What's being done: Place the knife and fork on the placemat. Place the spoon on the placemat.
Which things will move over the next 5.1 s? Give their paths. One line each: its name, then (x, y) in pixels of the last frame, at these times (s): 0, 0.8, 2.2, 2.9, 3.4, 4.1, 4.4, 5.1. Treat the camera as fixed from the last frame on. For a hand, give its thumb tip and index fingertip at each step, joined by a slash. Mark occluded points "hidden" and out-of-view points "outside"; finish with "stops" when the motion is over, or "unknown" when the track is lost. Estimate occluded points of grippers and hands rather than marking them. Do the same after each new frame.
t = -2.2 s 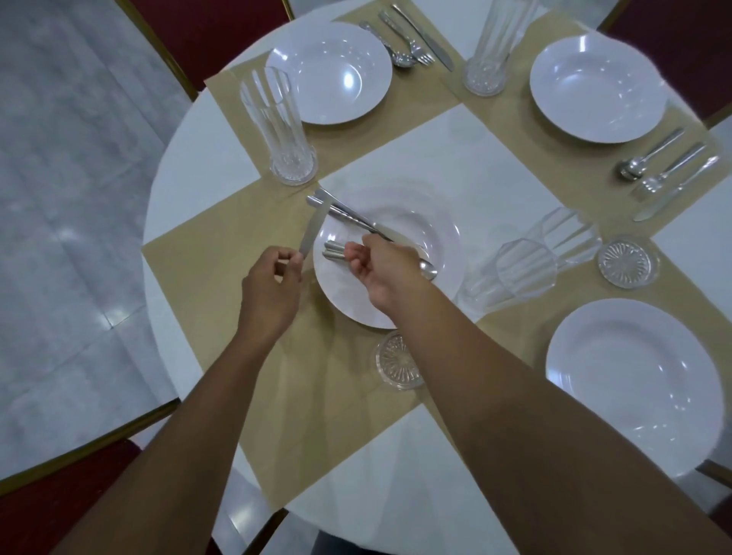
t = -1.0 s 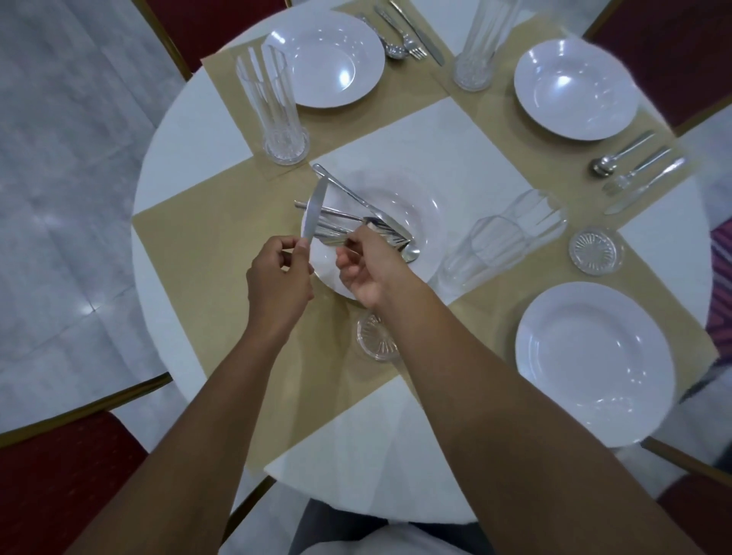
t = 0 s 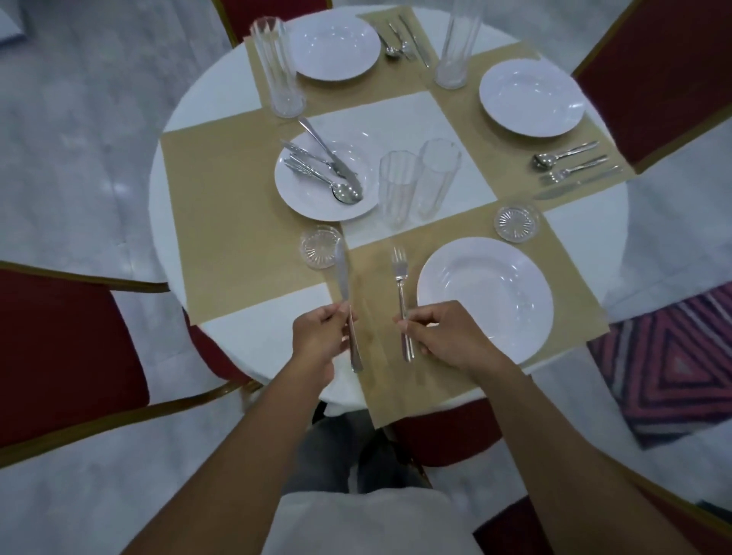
silver table knife: (348, 307) (359, 341) (364, 345) stops
silver fork: (403, 303) (392, 325) (381, 333) (385, 340) stops
silver spoon: (323, 181) (323, 181) (323, 181) (323, 181) (314, 174) (286, 193) (324, 226) (400, 319)
left hand: (345, 308)/(353, 312) (354, 335)/(355, 338) (348, 356)/(326, 309) (292, 273)/(282, 230) (293, 271)/(282, 227) (294, 272)/(282, 230) (308, 300)/(300, 275) (362, 357)/(336, 300)
right hand: (402, 322)/(399, 328) (394, 345)/(391, 337) (385, 350)/(390, 347) (311, 213)/(306, 219) (302, 163)/(297, 166) (280, 187)/(277, 189) (321, 238)/(319, 245) (408, 333)/(402, 329)

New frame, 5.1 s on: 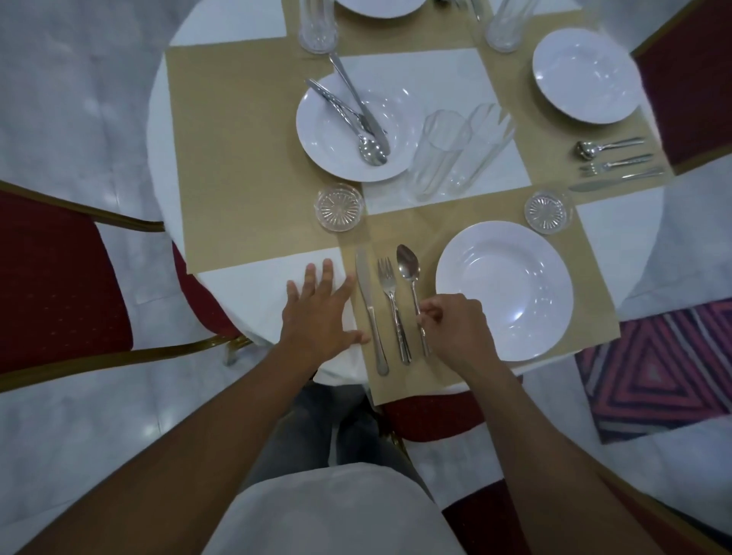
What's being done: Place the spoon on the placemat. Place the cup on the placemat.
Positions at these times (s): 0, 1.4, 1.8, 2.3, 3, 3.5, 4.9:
tall clear glass: (478, 149) (478, 149) (478, 149) (520, 139) (605, 178) (594, 180) (584, 186)
left hand: (371, 332)/(349, 268) (430, 237)/(439, 227) (427, 233)/(441, 222) (438, 223)/(432, 226) (423, 237)/(427, 228) (424, 239)/(428, 226) (446, 242)/(447, 226)
right hand: (423, 314)/(416, 308) (481, 237)/(477, 226) (465, 178)/(504, 141) (495, 163)/(532, 138) (576, 196)/(612, 182) (565, 197)/(604, 185) (569, 285)/(591, 278)

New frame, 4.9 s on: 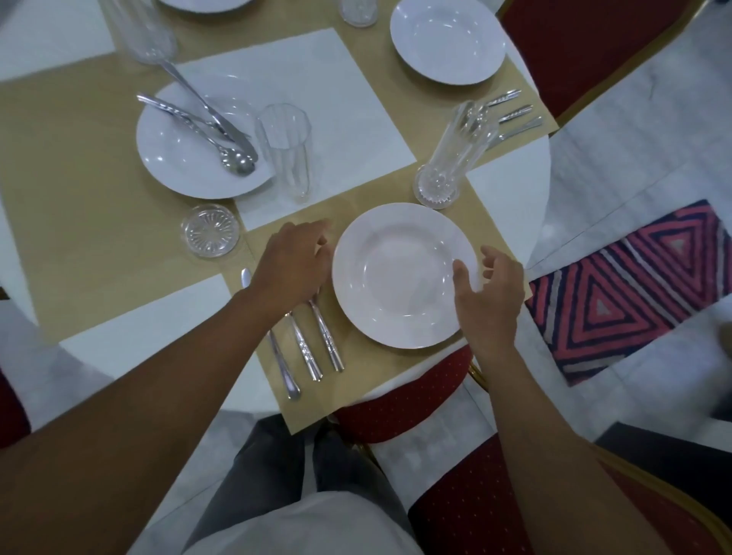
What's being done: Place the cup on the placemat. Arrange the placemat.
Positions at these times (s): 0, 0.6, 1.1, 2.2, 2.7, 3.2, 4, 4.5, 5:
silver fork: (301, 340) (291, 320) (292, 319) (289, 338) (289, 338) (289, 338) (292, 334) (276, 328) (276, 328)
left hand: (327, 245)/(329, 227) (264, 354)/(250, 314) (286, 377)/(261, 322) (274, 371)/(247, 316) (274, 373)/(247, 318) (274, 371)/(248, 317) (269, 374)/(247, 320) (205, 360)/(185, 314) (49, 367)/(44, 318)
right hand: (460, 261)/(482, 249) (304, 337)/(302, 336) (293, 328)/(295, 323) (323, 329)/(322, 327) (325, 327)/(327, 330) (306, 345)/(309, 343) (299, 349)/(305, 354) (239, 351)/(239, 328) (64, 357)/(87, 314)

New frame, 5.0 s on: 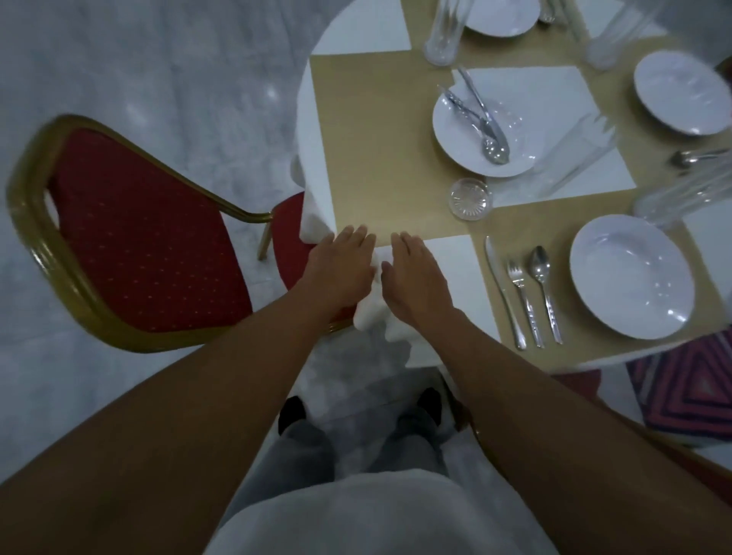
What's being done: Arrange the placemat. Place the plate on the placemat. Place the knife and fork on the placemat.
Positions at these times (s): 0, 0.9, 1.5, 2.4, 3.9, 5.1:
white plate: (488, 128) (488, 128) (488, 128) (488, 128) (477, 120) (403, 131)
left hand: (374, 263)/(373, 227) (290, 163)/(308, 137) (285, 111)/(313, 96) (342, 54)/(374, 55) (485, 65)/(495, 75) (380, 86)/(400, 87)
right hand: (385, 259)/(398, 233) (315, 174)/(339, 163) (307, 152)/(331, 149) (352, 99)/(374, 112) (432, 144)/(450, 159) (386, 171)/(409, 180)

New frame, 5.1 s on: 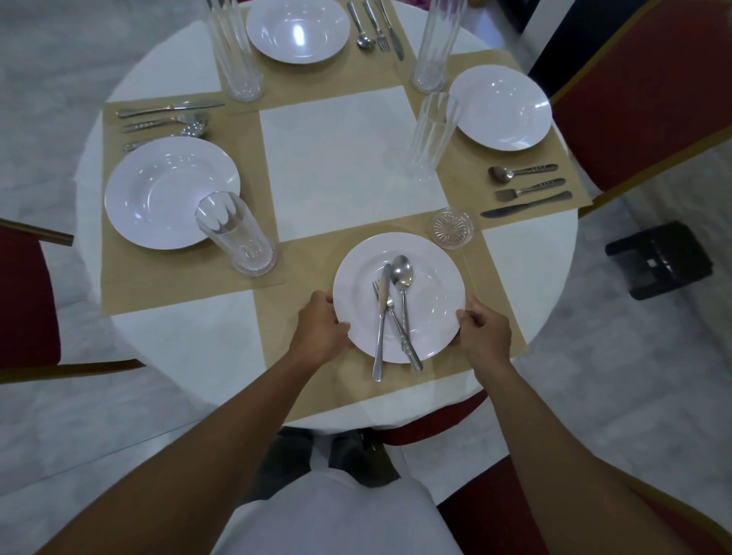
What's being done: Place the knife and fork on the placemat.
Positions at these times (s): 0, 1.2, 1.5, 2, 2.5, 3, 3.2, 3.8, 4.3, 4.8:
silver table knife: (381, 320) (328, 312) (288, 332) (277, 347) stops
silver fork: (397, 326) (393, 323) (388, 324) (384, 332) (366, 326) (299, 347) stops
silver spoon: (404, 302) (404, 302) (404, 302) (404, 302) (404, 302) (404, 302) (404, 302) (404, 302) (402, 303) (335, 318)
left hand: (344, 326)/(338, 303) (327, 314)/(321, 332) (288, 334)/(285, 350) (280, 351)/(276, 366) (273, 345)/(266, 358) (271, 362)/(258, 319) stops
right hand: (464, 312)/(465, 289) (394, 316)/(399, 335) (382, 317)/(388, 333) (380, 324)/(382, 334) (360, 318)/(364, 328) (290, 340)/(296, 350) (292, 341)/(298, 354) (311, 315)/(314, 327) (410, 303)/(407, 312) (333, 322)/(330, 328)

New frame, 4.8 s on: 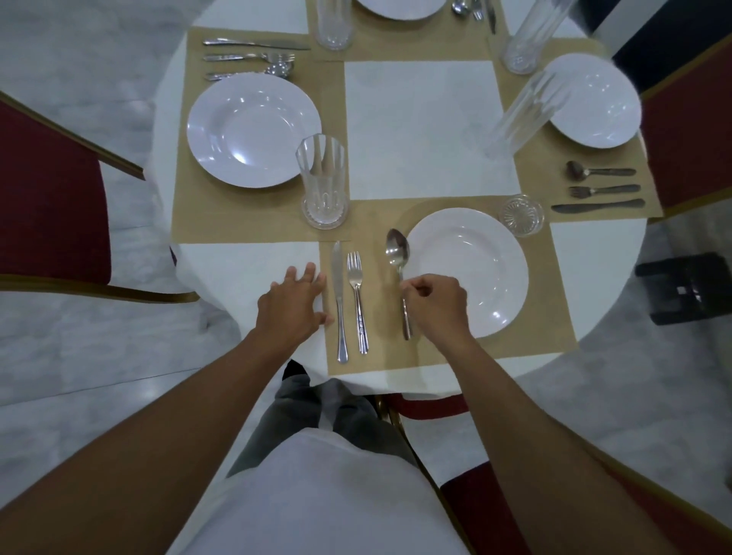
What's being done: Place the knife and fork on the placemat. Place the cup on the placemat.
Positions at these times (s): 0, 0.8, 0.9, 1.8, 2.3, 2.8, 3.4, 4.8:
silver spoon: (401, 283) (382, 300) stops
tall clear glass: (524, 116) (524, 116) (524, 116) (524, 116) (532, 109) (572, 180) (560, 189) (554, 192)
left hand: (331, 316)/(319, 270) (327, 316)/(320, 275) (324, 301)/(321, 281) (419, 205)/(442, 184) (418, 206)/(436, 185) (432, 200)/(430, 182) (419, 205)/(431, 181) (424, 240)/(427, 224)
right hand: (403, 285)/(398, 290) (387, 294)/(388, 313) (397, 287)/(400, 313) (518, 171)/(524, 164) (514, 113)/(547, 99) (560, 174)/(596, 160) (541, 190)/(579, 174) (532, 289)/(542, 280)

